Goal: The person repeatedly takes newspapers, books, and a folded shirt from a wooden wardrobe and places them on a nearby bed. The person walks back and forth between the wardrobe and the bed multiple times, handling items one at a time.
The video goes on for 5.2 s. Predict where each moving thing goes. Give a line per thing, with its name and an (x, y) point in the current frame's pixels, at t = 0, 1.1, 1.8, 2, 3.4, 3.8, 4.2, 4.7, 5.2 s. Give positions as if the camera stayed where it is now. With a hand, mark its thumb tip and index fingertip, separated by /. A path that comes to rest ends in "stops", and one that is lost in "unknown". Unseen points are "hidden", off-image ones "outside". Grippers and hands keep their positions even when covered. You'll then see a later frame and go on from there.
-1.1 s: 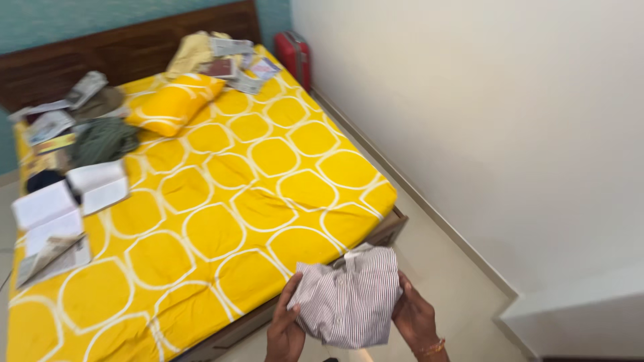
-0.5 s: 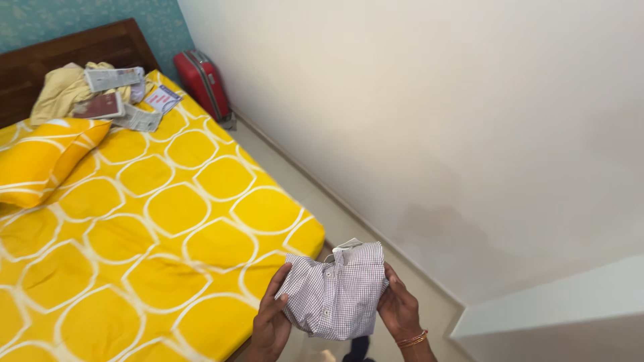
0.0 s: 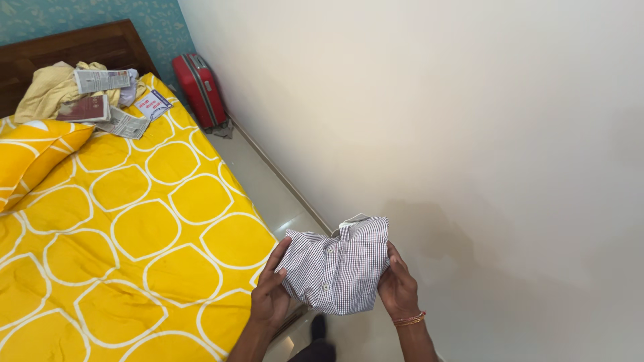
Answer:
checked shirt: (336, 267) (277, 129) (212, 70) (200, 65) (101, 24) (79, 39) (76, 44) (51, 37) (51, 37)
left hand: (284, 272)/(289, 241) (249, 149)/(242, 139) (191, 87)/(182, 84) (177, 80)/(169, 77) (102, 35)/(89, 39) (67, 44)/(56, 49) (63, 45)/(53, 55) (66, 48)/(61, 57) (101, 36)/(90, 46)
right hand: (394, 256)/(379, 239) (302, 114)/(290, 118) (234, 66)/(225, 69) (221, 60)/(213, 64) (94, 21)/(85, 27) (69, 33)/(62, 41) (68, 41)/(59, 46) (71, 33)/(64, 44) (87, 20)/(81, 31)

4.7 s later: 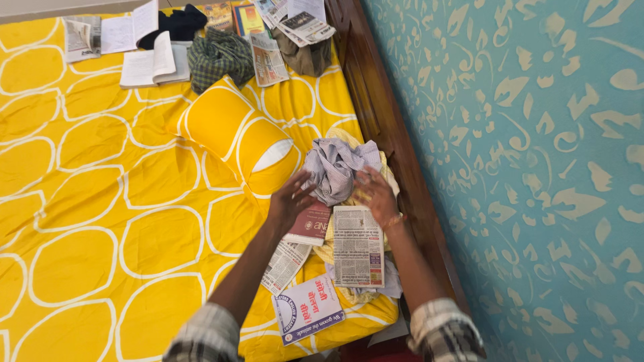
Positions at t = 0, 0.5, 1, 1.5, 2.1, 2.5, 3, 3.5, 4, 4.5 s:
left hand: (296, 181)/(304, 169) (211, 263)/(230, 231) (104, 314)/(120, 278) outside outside outside outside outside outside outside
right hand: (367, 179)/(366, 166) (358, 217)/(343, 201) (273, 204)/(258, 193) (88, 199)/(76, 195) outside outside outside outside outside outside

